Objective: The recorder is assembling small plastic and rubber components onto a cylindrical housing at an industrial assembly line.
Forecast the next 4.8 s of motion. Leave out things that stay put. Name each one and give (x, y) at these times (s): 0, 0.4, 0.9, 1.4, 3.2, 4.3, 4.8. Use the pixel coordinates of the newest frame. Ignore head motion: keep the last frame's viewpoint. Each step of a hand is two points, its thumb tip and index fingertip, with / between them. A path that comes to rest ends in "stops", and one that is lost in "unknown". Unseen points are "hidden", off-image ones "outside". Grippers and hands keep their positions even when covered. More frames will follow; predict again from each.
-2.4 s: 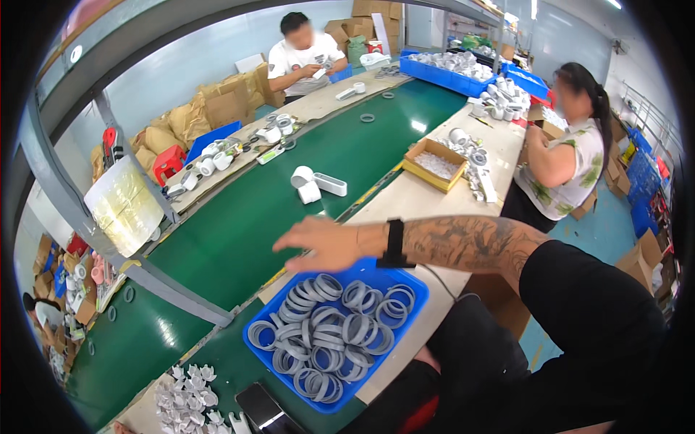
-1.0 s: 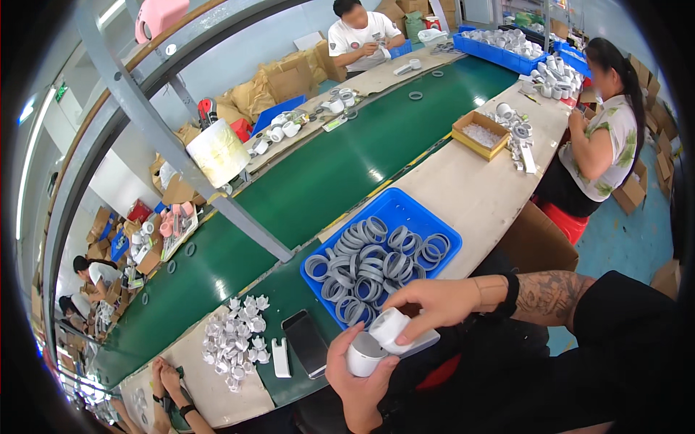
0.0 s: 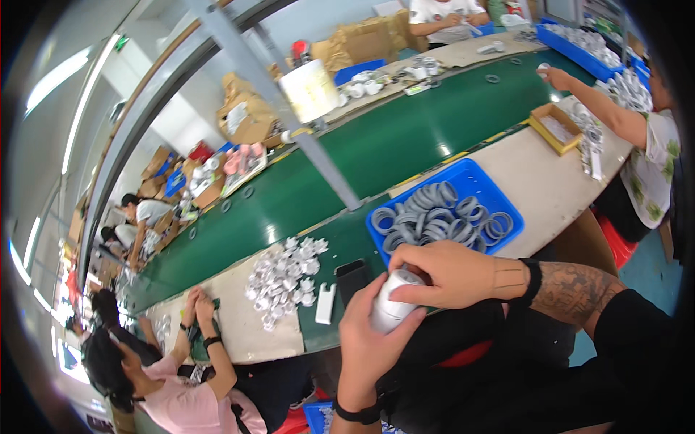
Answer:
white cylindrical housing with handle: (393, 304) hidden hidden hidden (418, 370) hidden hidden
left hand: (418, 312)/(383, 280) (444, 269)/(406, 236) (410, 181)/(386, 158) (399, 184)/(387, 174) (450, 383)/(439, 358) (457, 373)/(443, 354) (464, 412)/(458, 396)
right hand: (401, 303)/(399, 273) (391, 273)/(404, 253) (347, 176)/(371, 168) (345, 180)/(364, 166) (423, 334)/(403, 324) (445, 370)/(438, 365) (481, 390)/(481, 375)

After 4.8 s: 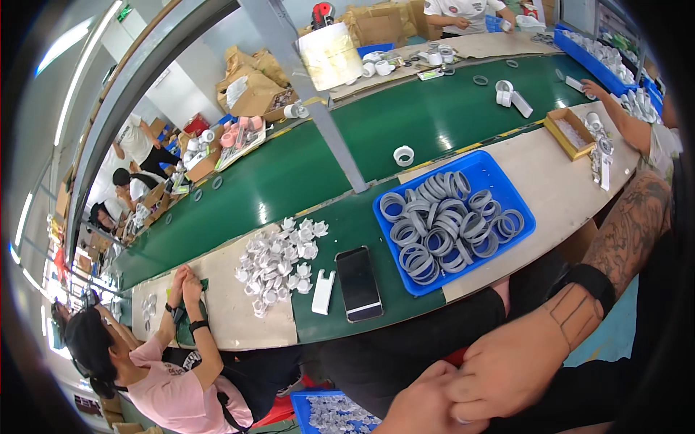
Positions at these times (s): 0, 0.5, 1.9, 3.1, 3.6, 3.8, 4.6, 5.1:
white cylindrical housing with handle: hidden (294, 254) (301, 195) stops
white cylindrical housing with handle: (506, 95) (506, 95) (506, 95) (484, 89) (453, 288) (448, 292) (448, 284) (453, 161)
left hand: (469, 417)/(464, 399) (281, 271)/(283, 246) (320, 314)/(310, 314) (321, 318)/(304, 315) (377, 319)/(398, 269) (430, 312)/(393, 282) (453, 299)/(425, 270) (438, 217)/(427, 196)
right hand: (495, 397)/(498, 382) (565, 218)/(563, 225) (591, 292)/(601, 287) (490, 103)/(489, 80) (438, 262)/(423, 279) (447, 243)/(431, 261) (452, 282)/(435, 261) (401, 199)/(420, 187)

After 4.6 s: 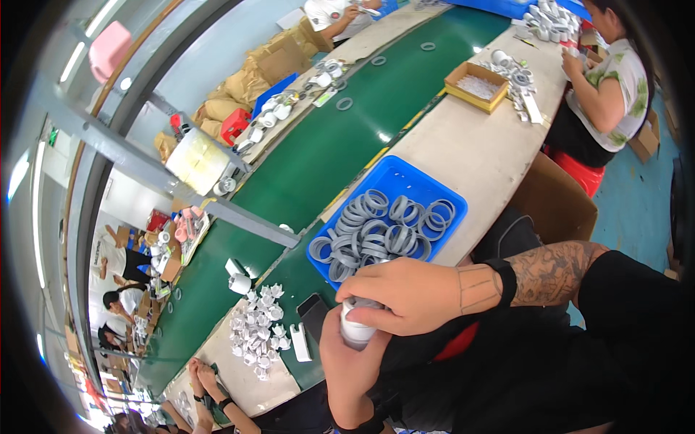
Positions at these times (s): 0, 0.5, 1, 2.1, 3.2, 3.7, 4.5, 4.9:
white cylindrical housing with handle: (357, 323) (314, 216) (309, 214) (362, 405) hidden (288, 413) (250, 258) (250, 258)
white plastic ring: hidden hidden hidden (338, 193) (262, 196) stops
left hand: (390, 322)/(358, 304) (351, 252)/(331, 239) (342, 236)/(327, 229) (388, 416)/(368, 394) (448, 387)/(436, 370) (301, 419)/(292, 397) (273, 302)/(251, 297) (300, 357)/(288, 362)
right hand: (353, 324)/(345, 303) (300, 259)/(315, 239) (298, 249)/(314, 233) (329, 181)/(339, 188) (443, 404)/(436, 397) (499, 190)/(499, 190) (582, 277)/(582, 275) (482, 185)/(476, 174)

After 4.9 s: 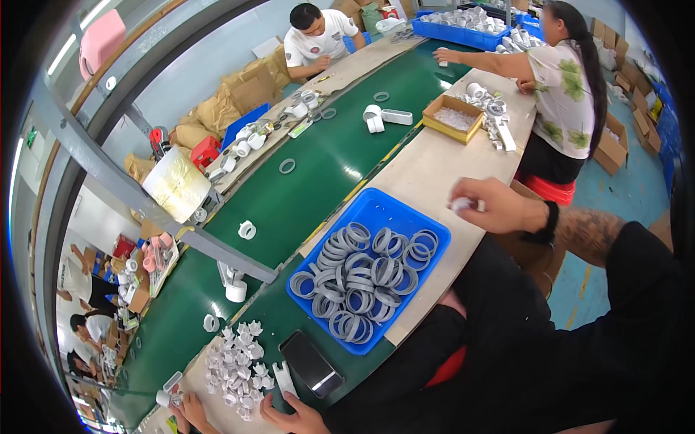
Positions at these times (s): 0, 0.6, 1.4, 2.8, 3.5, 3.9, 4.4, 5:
white cylindrical housing with handle: (376, 118) (376, 118) (370, 132) (347, 345) (294, 260) (330, 235) (368, 432) (428, 400)
white plastic ring: hidden hidden hidden hidden hidden hidden (337, 215) (273, 211)
left hand: (287, 396)/(273, 401) (290, 391)/(283, 396) (305, 392)/(289, 394) (393, 315)/(352, 299) (355, 257)/(332, 246) (395, 233)/(373, 228) outside/(394, 423) (458, 408)/(438, 372)
right hand: (465, 213)/(458, 203) (502, 235)/(493, 232) (385, 130)/(378, 122) (341, 340)/(330, 318) (312, 263)/(323, 254) (360, 236)/(373, 230) (329, 209)/(335, 211) (441, 389)/(418, 387)

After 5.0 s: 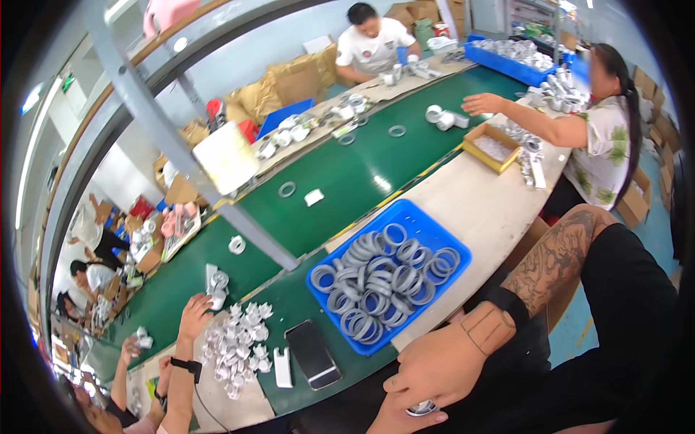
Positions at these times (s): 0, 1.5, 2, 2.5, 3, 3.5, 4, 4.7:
white cylindrical housing with handle: (421, 408) (253, 265) (228, 273) stops
white cylindrical housing with handle: (441, 117) (441, 117) (441, 117) (441, 117) (419, 126) (422, 121) (380, 372) (367, 374)
left hand: (445, 422)/(434, 385) (272, 267)/(249, 254) (273, 358)/(250, 353) (275, 388)/(254, 390) (277, 395)/(273, 391) (281, 391)/(274, 388) (333, 396)/(352, 344) (379, 382)/(342, 353)
right hand: (436, 400)/(415, 394) (550, 325)/(546, 333) (541, 304)/(540, 304) (516, 305)/(505, 307) (435, 140)/(420, 128) (437, 123)/(435, 115) (384, 359)/(372, 346) (365, 373)/(369, 350)

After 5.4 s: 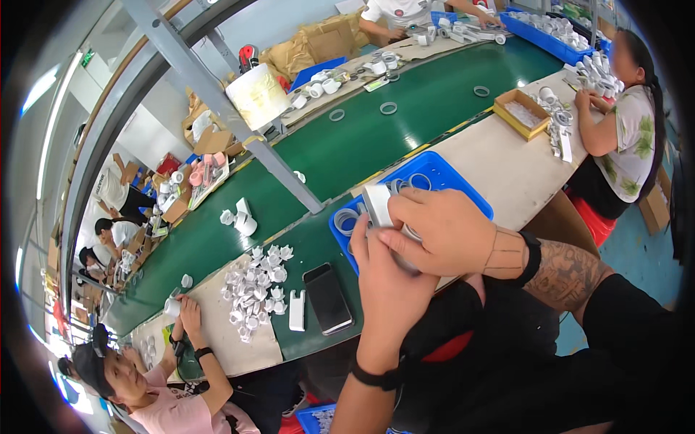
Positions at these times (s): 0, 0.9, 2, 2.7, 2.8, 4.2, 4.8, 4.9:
white cylindrical housing with handle: (384, 219) (372, 217) (328, 303) (351, 362) (350, 366) (422, 376) (414, 361) (414, 361)
white plastic ring: hidden hidden (558, 271) (351, 173) (344, 176) (243, 214) stops
left hand: (429, 262)/(402, 233) (433, 236)/(418, 213) (356, 314)/(330, 291) (378, 361)/(357, 348) (376, 366)/(356, 352) (462, 413)/(464, 361) (471, 396)/(455, 334) (471, 393)/(454, 332)
right hand: (392, 242)/(402, 224) (392, 236)/(400, 232) (563, 263)/(564, 268) (347, 178)/(353, 158) (340, 190)/(340, 161) (449, 407)/(445, 402) (446, 374)/(446, 370) (442, 369)/(443, 366)

